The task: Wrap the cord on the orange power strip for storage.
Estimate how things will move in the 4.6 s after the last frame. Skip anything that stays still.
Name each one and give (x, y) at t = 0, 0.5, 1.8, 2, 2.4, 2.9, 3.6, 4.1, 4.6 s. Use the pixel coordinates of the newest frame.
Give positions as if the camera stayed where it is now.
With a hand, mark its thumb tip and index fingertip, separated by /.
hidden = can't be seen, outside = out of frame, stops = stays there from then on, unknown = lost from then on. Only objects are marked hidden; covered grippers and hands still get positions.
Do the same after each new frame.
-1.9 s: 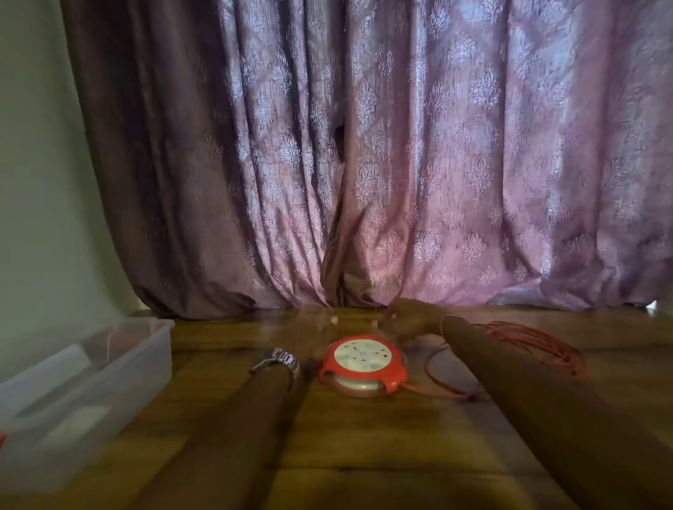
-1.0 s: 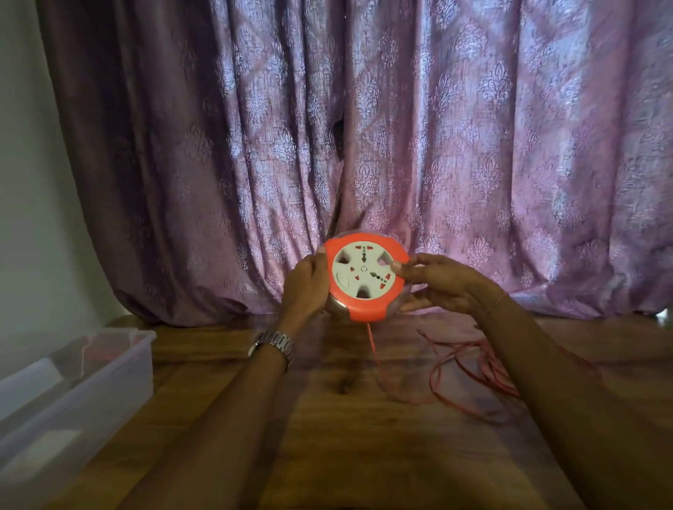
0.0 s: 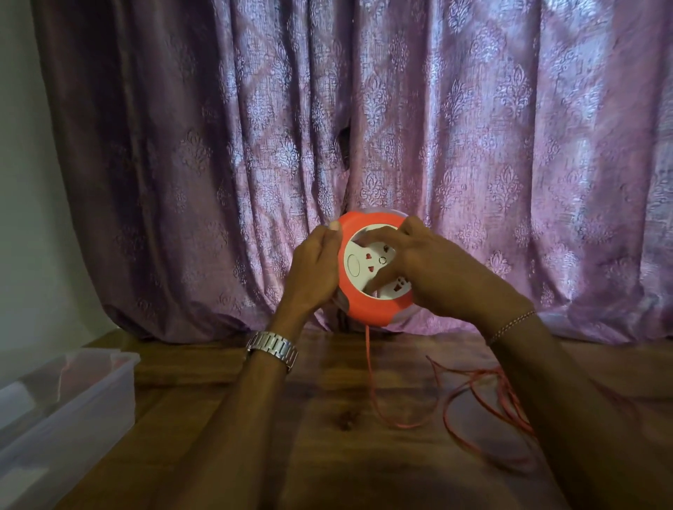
right hand: (395, 290)/(365, 288) (360, 282)/(370, 235) (356, 269)/(373, 230) (370, 260)/(377, 239) (398, 292)/(347, 274) (353, 279)/(360, 232) (394, 298)/(349, 283) (379, 293)/(352, 257) (400, 274)/(376, 272)

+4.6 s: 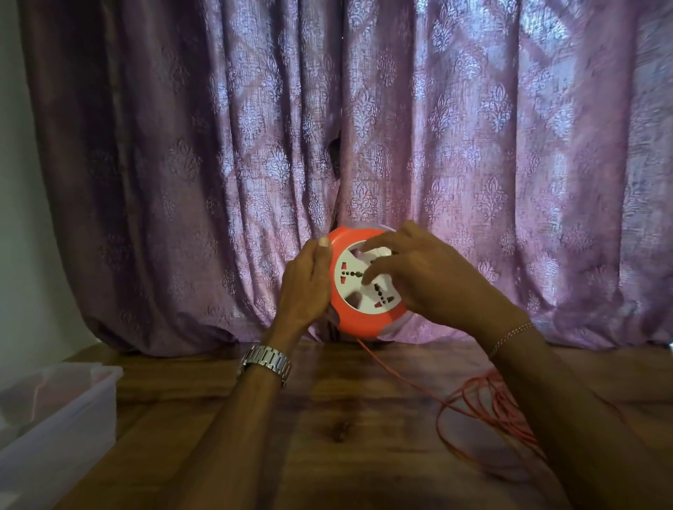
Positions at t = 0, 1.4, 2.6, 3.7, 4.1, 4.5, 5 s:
orange and white power strip reel with cord: (370, 281) (376, 285) (375, 283) (367, 267) (365, 265) (372, 275) (369, 267)
right hand: (391, 281)/(368, 279) (385, 309)/(357, 303) (387, 308)/(356, 299) (400, 281)/(363, 272) (396, 282)/(340, 267) (377, 284)/(344, 255) (373, 262)/(364, 242)

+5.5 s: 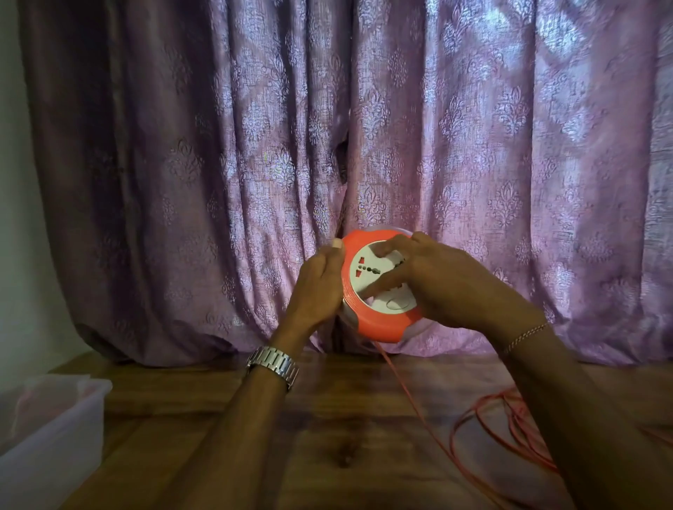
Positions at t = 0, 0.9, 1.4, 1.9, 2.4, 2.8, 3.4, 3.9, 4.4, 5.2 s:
right hand: (395, 297)/(354, 288) (398, 279)/(376, 272) (399, 293)/(351, 285) (359, 285)/(381, 245) (412, 294)/(359, 287) (394, 298)/(354, 269) (382, 277)/(371, 261) (395, 294)/(351, 269) (366, 293)/(369, 244) (398, 292)/(353, 268)

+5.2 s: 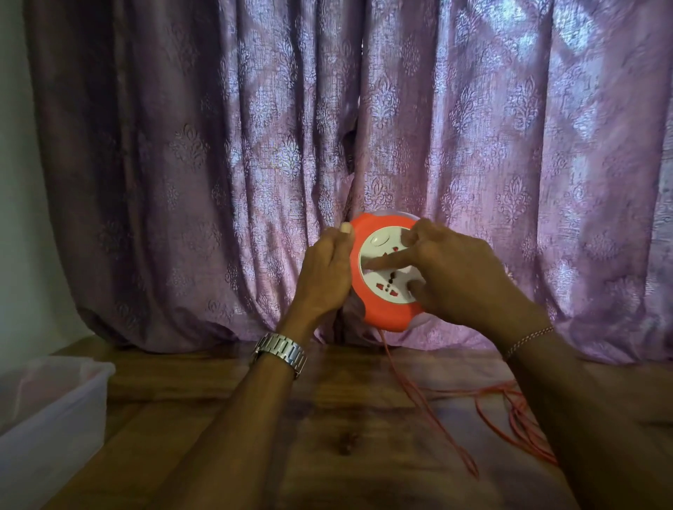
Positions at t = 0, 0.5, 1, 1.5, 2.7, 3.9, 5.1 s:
orange and white power strip reel with cord: (391, 270) (394, 271) (392, 272) (392, 269) (390, 269) (391, 278) (392, 284)
right hand: (405, 283)/(360, 258) (373, 269)/(395, 230) (408, 289)/(362, 275) (366, 275)/(386, 231) (388, 287)/(370, 242) (390, 307)/(362, 283) (393, 307)/(369, 265)

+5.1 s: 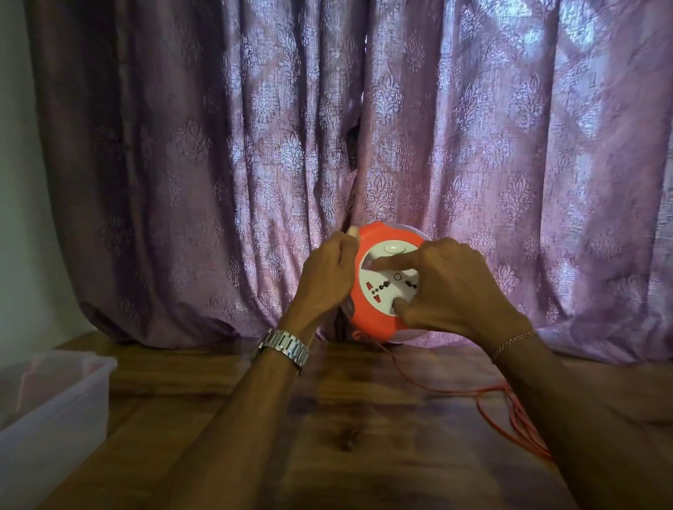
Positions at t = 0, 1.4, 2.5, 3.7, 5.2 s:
orange and white power strip reel with cord: (394, 281) (367, 242) (367, 232) (379, 255) (391, 272)
left hand: (355, 226)/(353, 259) (311, 204)/(322, 231) (304, 199)/(322, 226) (331, 208)/(335, 241) (348, 224)/(345, 255)
right hand: (396, 303)/(371, 262) (384, 308)/(377, 311) (360, 333)/(358, 329) (413, 273)/(376, 268) (397, 273)/(394, 254)

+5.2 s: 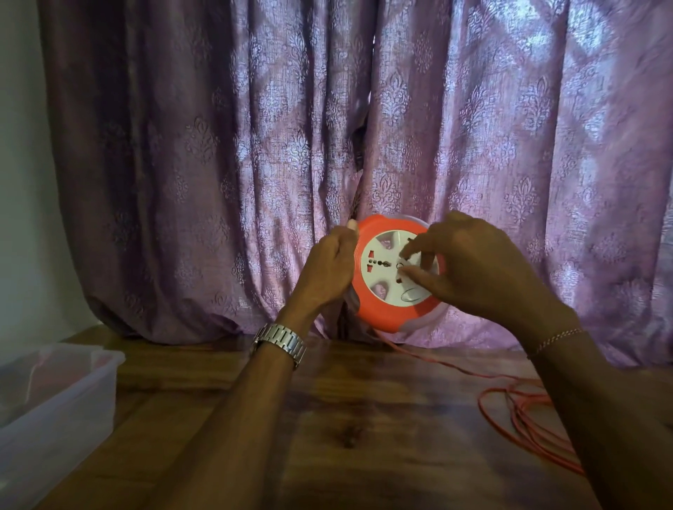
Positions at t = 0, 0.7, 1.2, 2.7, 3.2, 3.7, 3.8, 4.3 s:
left hand: (355, 224)/(352, 255) (365, 220)/(363, 251) (354, 211)/(355, 242) (353, 211)/(354, 241) (356, 212)/(356, 240) (353, 209)/(352, 242) (351, 210)/(351, 243) (353, 215)/(353, 242)
right hand: (403, 273)/(401, 254) (399, 292)/(378, 246) (412, 265)/(394, 259) (425, 273)/(377, 277) (403, 286)/(375, 247) (392, 263)/(398, 235) (405, 267)/(391, 252) (416, 280)/(368, 271)

